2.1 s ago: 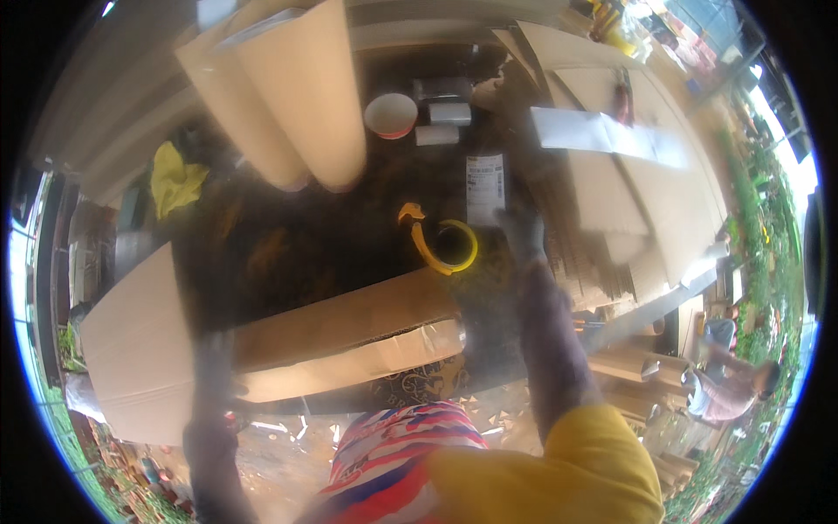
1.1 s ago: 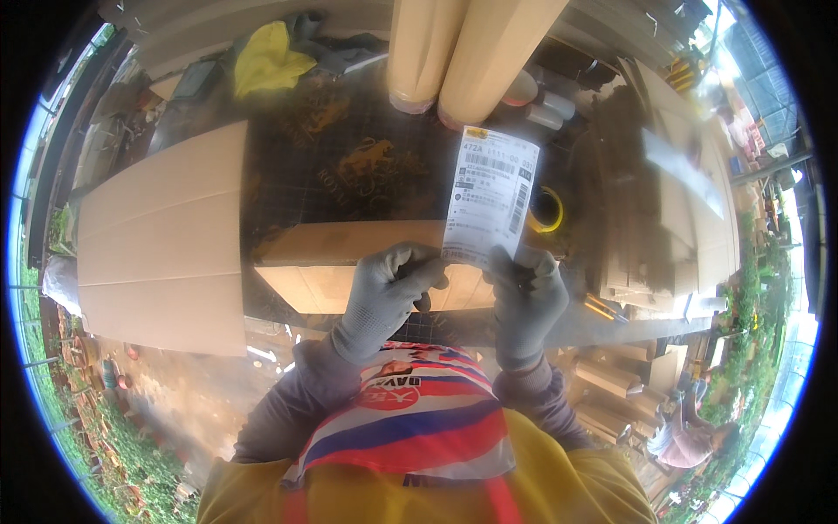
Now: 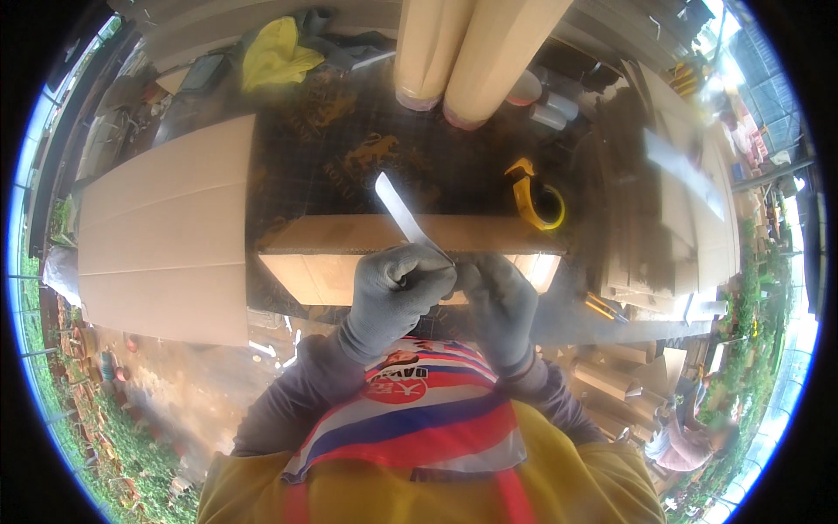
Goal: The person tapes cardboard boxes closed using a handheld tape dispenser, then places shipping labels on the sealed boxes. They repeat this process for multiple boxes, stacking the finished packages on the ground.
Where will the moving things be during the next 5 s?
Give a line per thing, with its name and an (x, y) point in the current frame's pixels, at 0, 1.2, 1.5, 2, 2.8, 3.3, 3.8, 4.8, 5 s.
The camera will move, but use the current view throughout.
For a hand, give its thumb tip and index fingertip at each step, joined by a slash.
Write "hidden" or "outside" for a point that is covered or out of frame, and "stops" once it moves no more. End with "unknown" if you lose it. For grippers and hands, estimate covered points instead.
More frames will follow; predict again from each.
white shipping label: (409, 219) (372, 261) (369, 261) (383, 271) (398, 196) (413, 217) (433, 220) (342, 220) (342, 220)
yellow tape dispenser: (537, 198) (537, 198) (537, 198) (537, 198) (537, 198) (534, 200) (560, 194) (488, 342) (488, 237)
white label backing paper: hidden hidden hidden (376, 237) (239, 266) (185, 279) stops
left hand: (442, 276)/(445, 281) (429, 291)/(431, 289) (423, 293)/(425, 292) (407, 291)/(408, 291) (258, 288)/(209, 227) (439, 284)/(448, 234) (418, 286)/(408, 238) (396, 261)/(378, 244) (386, 269)/(364, 252)
right hand: (456, 277)/(456, 261) (436, 305)/(441, 280) (435, 307)/(436, 284) (453, 280)/(442, 266) (451, 214)/(444, 208) (546, 215)/(551, 198) (564, 206)/(570, 185) (493, 299)/(495, 290) (494, 220)/(497, 211)

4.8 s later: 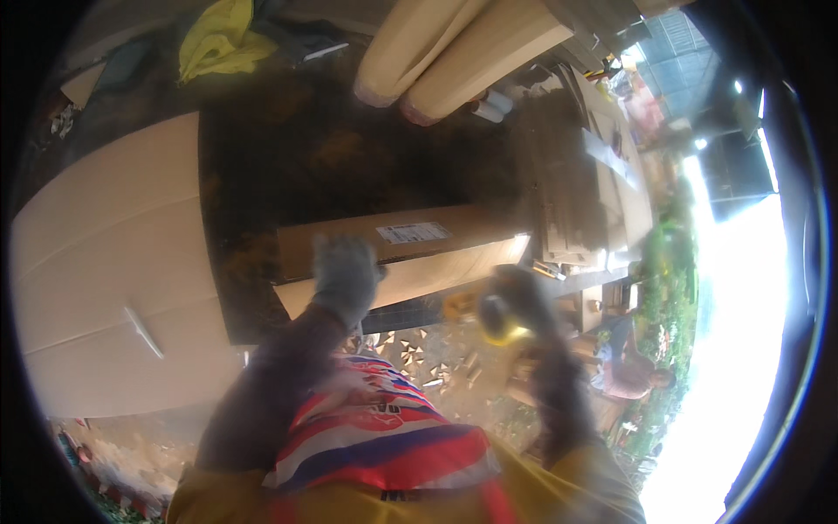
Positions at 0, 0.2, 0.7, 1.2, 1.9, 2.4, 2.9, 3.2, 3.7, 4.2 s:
long triangular cardboard box: (403, 257) (406, 257) (413, 252) (405, 237) (406, 225) (378, 228) (397, 224) (394, 226) (385, 165) (408, 255)
yellow tape dispenser: (491, 314) (486, 228) (438, 301) (546, 233) (457, 312) (536, 290) (470, 184) (531, 294) (437, 238) (522, 223)
left hand: (398, 260)/(375, 246) (387, 270)/(362, 256) (398, 269)/(374, 252) (402, 272)/(420, 207) (442, 263)/(455, 213) (456, 197)/(434, 198) (450, 263)/(454, 214) (444, 262)/(451, 211) (445, 176)/(449, 135) (453, 281)/(466, 232)
right hand: (492, 278)/(490, 271) (497, 215)/(496, 206) (442, 296)/(444, 281) (565, 233)/(567, 217) (484, 303)/(475, 295) (562, 283)/(555, 273) (485, 169)/(469, 162) (523, 258)/(507, 242) (471, 226)/(463, 222) (536, 218)/(531, 206)

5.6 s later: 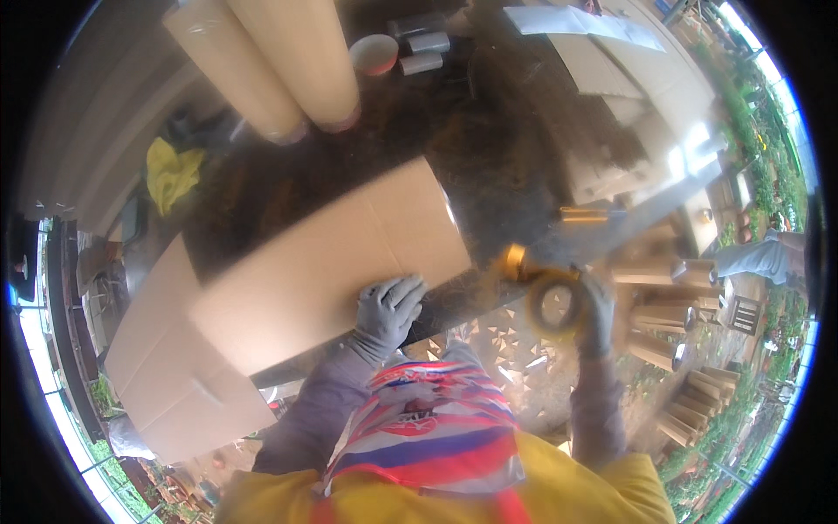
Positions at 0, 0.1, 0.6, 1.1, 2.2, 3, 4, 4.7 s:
long triangular cardboard box: (334, 265) (345, 281) (345, 282) (347, 283) (290, 255) (389, 306) (391, 299) (388, 327)
yellow tape dispenser: (550, 295) (548, 237) (515, 184) (533, 270) (497, 140) stops
orange utility knife: (585, 216) (585, 216) (585, 216) (585, 216) (585, 216) (585, 223) (598, 361) (521, 336)
left hand: (415, 308)/(415, 283) (424, 326)/(424, 302) (419, 277)/(399, 243) (353, 228)/(344, 219) (301, 305)/(263, 281) (380, 319)/(372, 281) (392, 237)/(366, 248) (399, 342)/(375, 317)
right hand: (565, 291)/(563, 269) (572, 226)/(567, 208) (510, 186)/(485, 173) (539, 251)/(535, 233) (351, 332)/(354, 297) (580, 217)/(580, 224) (578, 373)/(595, 352) (514, 352)/(519, 347)

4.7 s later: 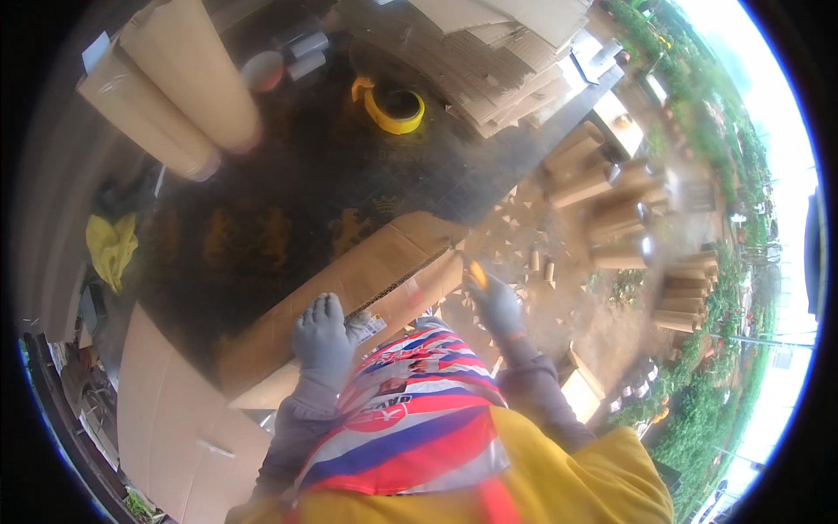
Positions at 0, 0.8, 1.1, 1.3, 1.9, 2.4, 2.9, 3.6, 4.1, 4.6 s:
long triangular cardboard box: (347, 308) (315, 278) (312, 277) (313, 281) (316, 255) (324, 244) (315, 247) (313, 261) (305, 263) (270, 229)
yellow tape dispenser: (390, 107) (390, 107) (390, 107) (390, 107) (390, 107) (390, 107) (372, 142) (435, 271) (448, 294) (486, 271)
orange utility knife: (475, 272) (434, 244) (434, 233) (534, 288) (453, 136) stops
left hand: (362, 318)/(331, 303) (299, 283)/(300, 244) (307, 282)/(299, 243) (337, 280)/(313, 238) (391, 216)/(373, 196) (380, 204)/(375, 201) (388, 205)/(379, 196) (389, 200)/(379, 198) (290, 294)/(241, 266) (287, 297)/(276, 279)
right hand: (478, 293)/(481, 288) (430, 261)/(438, 260) (430, 249)/(443, 248) (519, 299)/(528, 289) (406, 180)/(391, 162) (391, 158)/(385, 131) (386, 116)/(371, 119) (439, 263)/(432, 254) (460, 290)/(450, 269) (508, 269)/(507, 247)

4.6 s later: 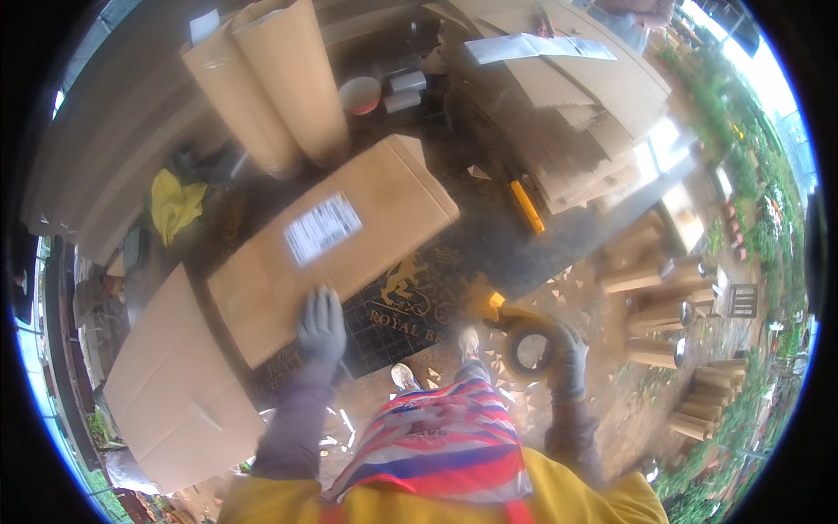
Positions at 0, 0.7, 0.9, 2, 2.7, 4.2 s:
long triangular cardboard box: (334, 245) (391, 286) (394, 275) (380, 290) (351, 287) (371, 292)
yellow tape dispenser: (522, 341) (526, 221) (423, 187) (489, 334) (549, 324) (516, 251)
left hand: (330, 311)/(326, 292) (465, 266)/(466, 255) (471, 264)/(468, 260) (349, 320)/(302, 289) (337, 367)/(330, 358) (450, 242)/(419, 223)
right hand: (543, 344)/(547, 324) (548, 209)/(542, 198) (444, 174)/(430, 169) (506, 327)/(499, 307) (568, 319)/(567, 304) (521, 275)/(518, 256)

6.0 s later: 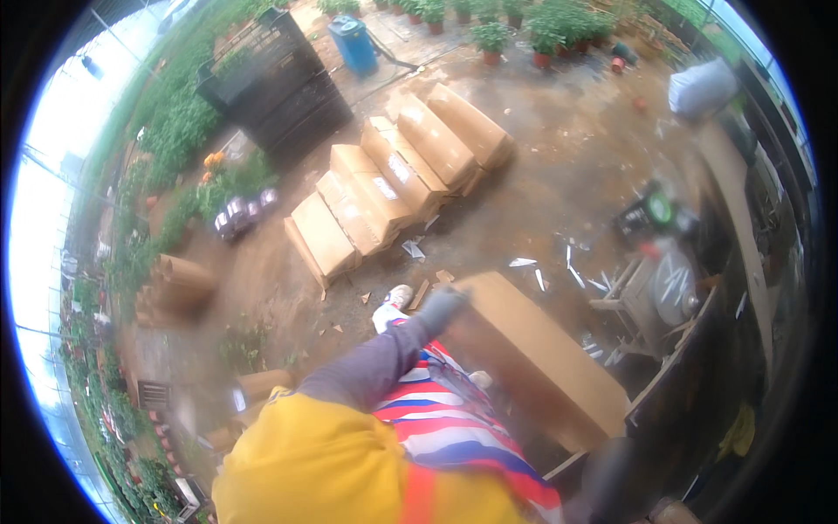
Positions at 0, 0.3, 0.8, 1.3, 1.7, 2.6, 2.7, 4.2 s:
long triangular cardboard box: (534, 356) (373, 256) (330, 201) (333, 209) (330, 209) (315, 210) (312, 212) (321, 219)
left hand: (459, 302)/(459, 298) (320, 229)/(319, 229) (313, 191)/(302, 190) (333, 228)/(317, 219) (341, 239)/(326, 231) (300, 187)/(296, 183) (296, 188)/(291, 184) (369, 260)/(367, 259)
right hand: (612, 436)/(622, 424) (445, 331)/(469, 307) (359, 271)/(377, 255) (356, 267)/(376, 263) (345, 265)/(369, 253) (334, 281)/(359, 262) (331, 282)/(355, 262) (442, 401)/(447, 399)

